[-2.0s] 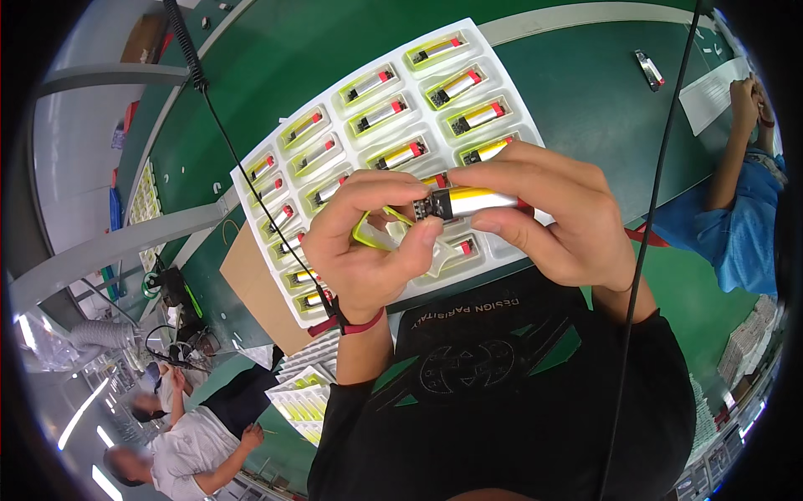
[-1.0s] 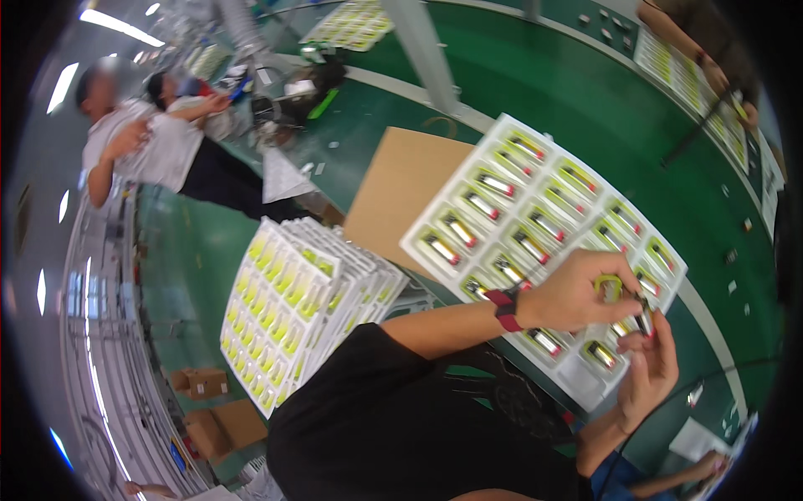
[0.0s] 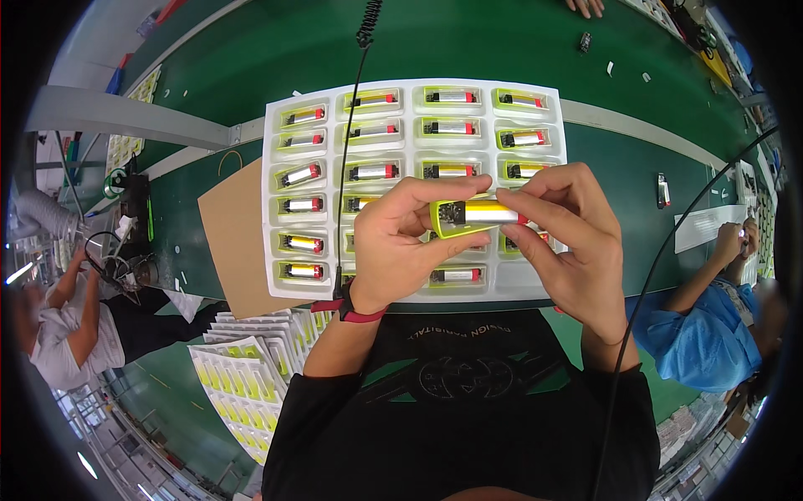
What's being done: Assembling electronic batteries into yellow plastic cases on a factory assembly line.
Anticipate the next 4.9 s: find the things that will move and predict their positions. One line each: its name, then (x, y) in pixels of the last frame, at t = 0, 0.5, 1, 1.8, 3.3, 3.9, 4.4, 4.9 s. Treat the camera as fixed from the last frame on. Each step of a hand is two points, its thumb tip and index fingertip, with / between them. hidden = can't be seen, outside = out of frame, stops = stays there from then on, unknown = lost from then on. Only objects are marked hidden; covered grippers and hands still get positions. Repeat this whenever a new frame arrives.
silver battery module with red tip: (484, 213) hidden hidden hidden (526, 276) (522, 263) (503, 158) (496, 126)
yellow plastic case: (477, 218) (482, 194) (471, 196) (477, 202) (523, 277) (520, 262) (502, 159) (495, 127)
white tray of cases with batteries: (412, 185) (412, 185) (412, 185) (412, 185) (414, 189) (403, 167) (381, 72) (383, 52)
left hand: (481, 241)/(470, 191) (474, 217)/(469, 172) (459, 210)/(462, 188) (464, 221)/(457, 179) (265, 168)/(264, 142) (242, 145)/(244, 117) (227, 54)/(232, 37) (230, 21)/(232, 5)
right hand: (512, 234)/(506, 197) (499, 203)/(499, 177) (486, 211)/(486, 189) (499, 211)/(499, 188) (563, 137)/(549, 119) (563, 111)/(553, 92) (535, 17)/(521, 7) (527, 5)/outside

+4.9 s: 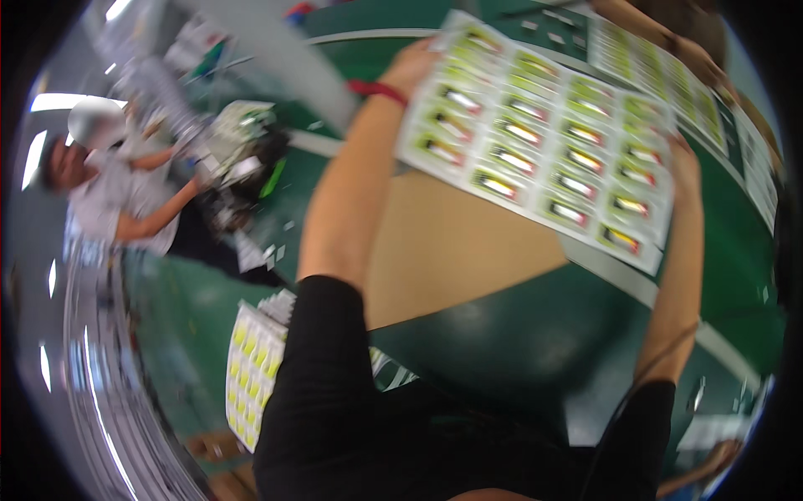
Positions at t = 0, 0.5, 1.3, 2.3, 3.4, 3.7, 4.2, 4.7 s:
silver battery module with red tip: (621, 238) (637, 228) (484, 359) (460, 340) (455, 332) (436, 328) (435, 325) (433, 335)
yellow plastic case: (620, 239) (635, 229) (483, 359) (458, 340) (454, 332) (434, 329) (435, 325) (433, 335)
white tray of cases with batteries: (550, 142) (544, 138) (409, 262) (393, 244) (391, 241) (387, 235) (405, 232) (390, 246)
silver battery module with red tip: (685, 158) (685, 158) (685, 158) hidden (531, 251) (517, 256) (549, 260) (690, 318)
left hand: (445, 52)/(445, 40) (430, 72)/(435, 59) (305, 206)/(313, 189) (312, 188)/(309, 187) (304, 189)/(301, 196) (293, 172)/(285, 181) (306, 193)/(295, 197) (328, 387)/(311, 372)
right hand: (666, 135)/(659, 124) (654, 116)/(641, 108) (546, 215)/(539, 197) (581, 136)/(571, 124) (512, 252)/(521, 257) (496, 256)/(504, 264) (537, 264)/(544, 260) (681, 321)/(694, 308)

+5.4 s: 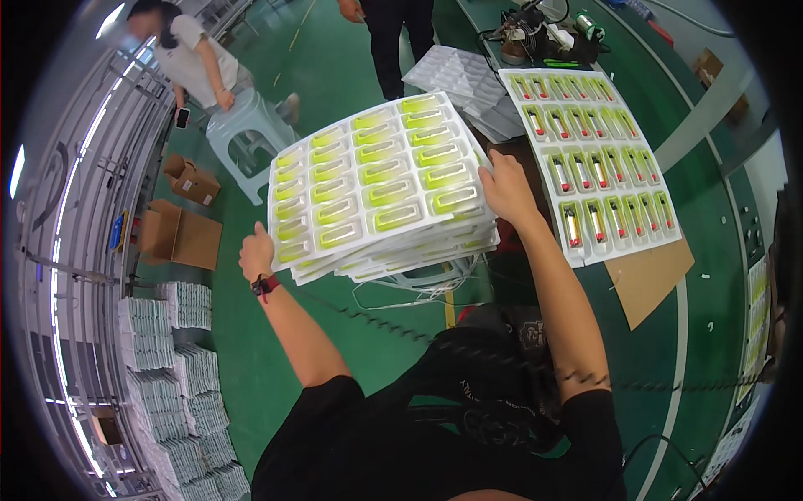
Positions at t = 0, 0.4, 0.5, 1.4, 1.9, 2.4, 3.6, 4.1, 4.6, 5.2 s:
silver battery module with red tip: hidden hidden hidden hidden hidden (647, 480) (612, 480) (675, 416) (715, 351) (715, 361)
white tray of empty yellow cases: (364, 182) (356, 188) (362, 181) (368, 174) (400, 176) (643, 285) (644, 343) (662, 343) stops
yellow plastic case: (289, 160) (280, 165) (287, 158) (287, 132) (312, 119) (595, 92) (671, 231) (671, 239) (713, 285) (703, 322)
yellow plastic case: (327, 138) (319, 142) (327, 138) (334, 119) (365, 111) (652, 157) (698, 300) stops
left hand: (258, 221)/(252, 240) (263, 213)/(270, 220) (262, 207)/(267, 215) (252, 185)/(257, 172) (265, 180)/(269, 165) (456, 109)/(461, 91) (629, 208)/(629, 192) (668, 239)/(681, 240) (724, 277)/(726, 280) (714, 327)/(716, 329)
right hand: (482, 168)/(491, 160) (453, 138)/(459, 146) (456, 132)/(462, 139) (487, 123)/(479, 116) (546, 154)/(545, 138) (684, 396)/(699, 373) (609, 486)/(626, 476) (680, 428)/(686, 412) (710, 351)/(729, 352) (711, 363)/(730, 358)

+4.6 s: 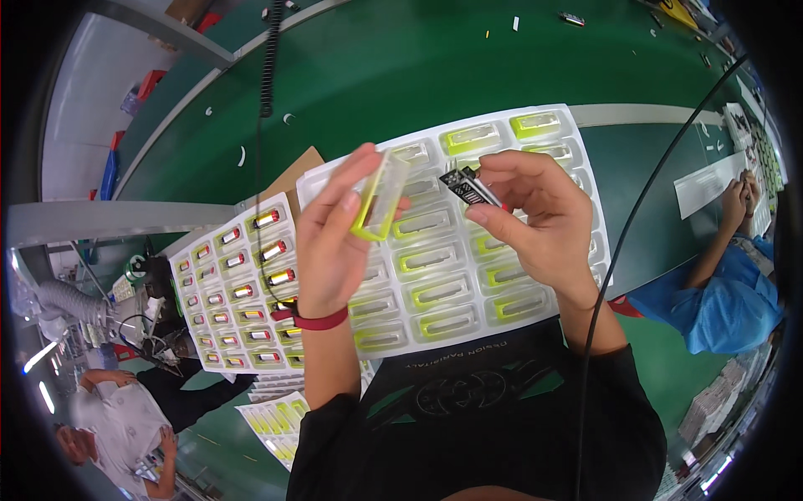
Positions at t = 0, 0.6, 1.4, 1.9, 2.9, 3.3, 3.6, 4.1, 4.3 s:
silver battery module with red tip: (473, 192) (488, 205) (494, 214) (484, 195) (475, 229) (475, 227) (471, 224) (466, 207) (463, 205)
yellow plastic case: (380, 197) (430, 245) (434, 257) (435, 229) (467, 235) (469, 232) (466, 228) (458, 209) (453, 205)
left hand: (365, 197)/(371, 156) (437, 222)/(442, 199) (460, 230)/(454, 200) (440, 212)/(444, 168) (464, 252)/(448, 219) (467, 250)/(451, 218) (464, 251)/(444, 221) (462, 234)/(453, 210) (457, 228)/(446, 204)
right hand: (472, 215)/(479, 164) (489, 223)/(490, 197) (494, 229)/(499, 196) (492, 219)/(491, 178) (507, 240)/(493, 211) (505, 239)/(492, 208) (497, 233)/(498, 189) (478, 213)/(491, 189) (479, 209)/(489, 188)

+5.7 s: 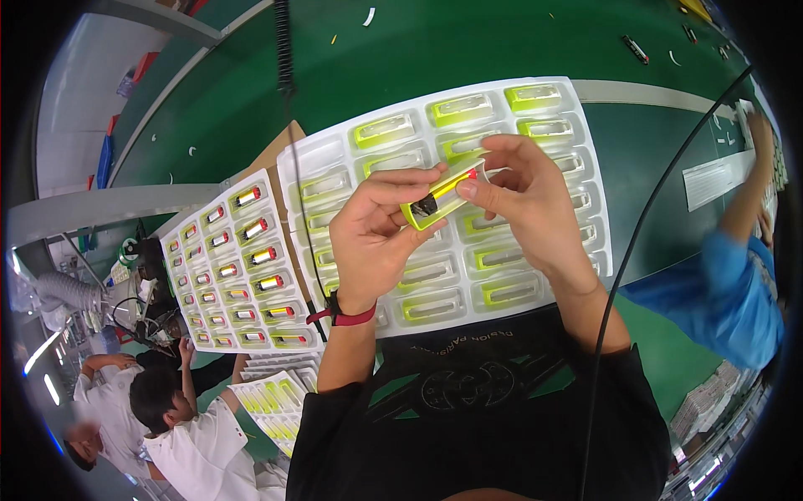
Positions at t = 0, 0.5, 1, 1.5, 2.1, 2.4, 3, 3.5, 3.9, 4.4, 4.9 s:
silver battery module with red tip: (444, 194) (383, 181) (334, 172) (298, 167) (321, 153) stops
yellow plastic case: (444, 195) (462, 200) (440, 228) (296, 167) (319, 154) stops
yellow plastic case: (384, 130) (384, 130) (384, 130) (384, 130) (384, 130) (387, 127) (436, 161) (433, 225) (437, 238) (428, 237) (436, 221)
silver battery module with red tip: (636, 50) (636, 50) (636, 50) (636, 50) (604, 42) (557, 32) (510, 166) (519, 202) (520, 210) (518, 192) (503, 171)
left hand: (442, 223)/(425, 187) (432, 214)/(430, 185) (433, 238)/(432, 213) (295, 167)/(295, 157) (303, 154)/(300, 141) (378, 144)/(381, 119) (440, 216)/(424, 136) (479, 246)/(461, 188) (468, 241)/(457, 196) (419, 208)/(418, 178) (404, 194)/(433, 140)
right hand: (464, 186)/(475, 170) (461, 215)/(464, 187) (466, 239)/(464, 211) (488, 180)/(483, 153) (605, 51)/(612, 43) (563, 46)/(559, 43) (489, 222)/(487, 167) (498, 242)/(499, 188) (499, 247)/(496, 190) (509, 224)/(513, 175) (509, 201)/(505, 159)

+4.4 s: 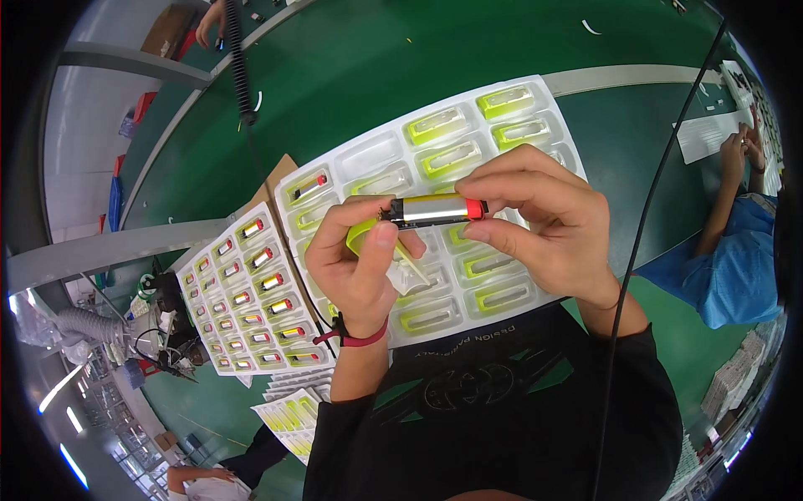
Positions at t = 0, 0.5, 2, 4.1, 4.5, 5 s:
yellow plastic case: (389, 256) (396, 239) (439, 215) (431, 206) (454, 258) (456, 244)
silver battery module with red tip: (434, 210) (448, 184) (438, 213) hidden (453, 243) hidden
left hand: (386, 229)/(383, 202) (367, 219)/(393, 165) (424, 250)/(395, 218) (424, 218)/(413, 190) (434, 232)/(408, 192) (436, 267)/(431, 235)
right hand: (470, 233)/(463, 188) (473, 211)/(462, 172) (461, 214)/(465, 172) (449, 219)/(457, 193) (477, 270)/(477, 238) (460, 262)/(460, 241)

